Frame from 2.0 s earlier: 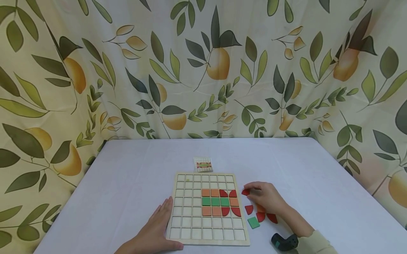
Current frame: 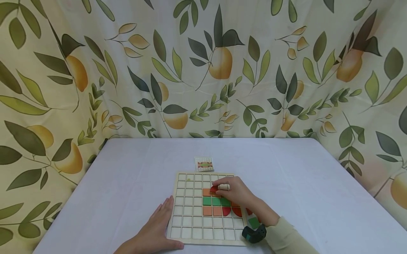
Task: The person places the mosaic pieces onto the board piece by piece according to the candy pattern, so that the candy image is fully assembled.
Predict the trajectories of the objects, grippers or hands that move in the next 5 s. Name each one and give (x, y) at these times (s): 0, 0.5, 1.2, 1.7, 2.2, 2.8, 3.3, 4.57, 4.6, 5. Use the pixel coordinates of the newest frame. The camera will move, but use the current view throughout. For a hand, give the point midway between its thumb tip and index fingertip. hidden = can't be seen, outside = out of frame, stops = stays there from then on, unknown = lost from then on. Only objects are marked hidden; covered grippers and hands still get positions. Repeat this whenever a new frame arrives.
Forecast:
red quarter-circle tile: (214, 190) (206, 191) (198, 192) stops
right hand: (221, 188) (212, 190) (205, 192) (204, 192) (205, 193) (205, 193) (206, 192) (231, 201) (232, 201) (241, 203)

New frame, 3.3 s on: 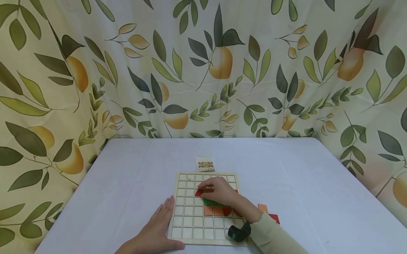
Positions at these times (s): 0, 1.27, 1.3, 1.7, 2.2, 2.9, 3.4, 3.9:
right hand: (206, 192) (231, 201) (232, 201) (242, 203) (251, 208) (260, 219) (261, 223) (261, 223)

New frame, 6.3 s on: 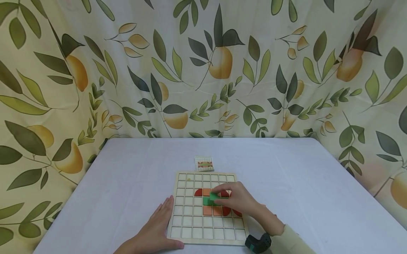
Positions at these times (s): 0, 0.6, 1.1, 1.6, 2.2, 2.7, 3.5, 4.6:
green square tile: (214, 198) (202, 197) (199, 200) stops
right hand: (219, 197) (207, 197) (203, 201) (204, 201) (204, 201) (204, 201) (205, 201) (233, 203)

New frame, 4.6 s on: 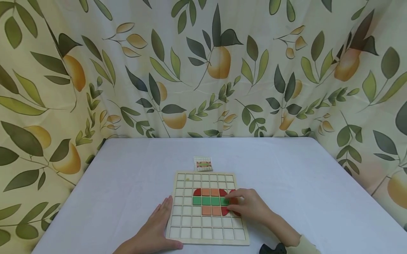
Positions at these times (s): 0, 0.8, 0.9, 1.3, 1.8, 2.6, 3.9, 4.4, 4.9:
red quarter-circle tile: (249, 208) (249, 208) (249, 208) (250, 208) (250, 209) (250, 210) (233, 206) (221, 207) (207, 207)
right hand: (232, 203) (252, 207) (253, 207) (252, 209) (251, 209) (253, 211) (240, 206) (227, 208) (213, 208)

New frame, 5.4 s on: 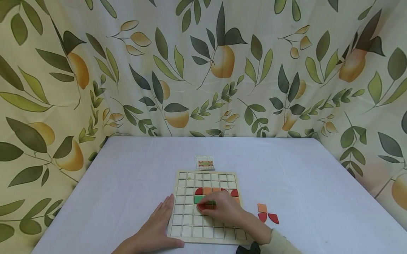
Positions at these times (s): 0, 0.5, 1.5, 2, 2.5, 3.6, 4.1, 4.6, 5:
red quarter-circle tile: (273, 218) (273, 218) (273, 218) (273, 218) (273, 218) (273, 217) (274, 215) (275, 211) (274, 208)
right hand: (207, 209) (203, 210) (204, 210) (212, 209) (229, 208) (275, 218) (279, 217) (279, 213) (279, 209)

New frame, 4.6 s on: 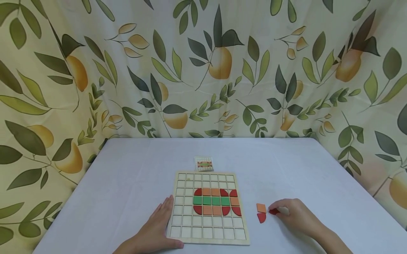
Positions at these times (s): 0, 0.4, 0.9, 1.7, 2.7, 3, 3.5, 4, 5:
red quarter-circle tile: (273, 211) (273, 207) (273, 206) (273, 206) (271, 203) (268, 201) (254, 195) (236, 191) (204, 190)
right hand: (278, 212) (278, 208) (276, 207) (276, 207) (276, 203) (273, 200) (257, 194) (240, 191) (209, 190)

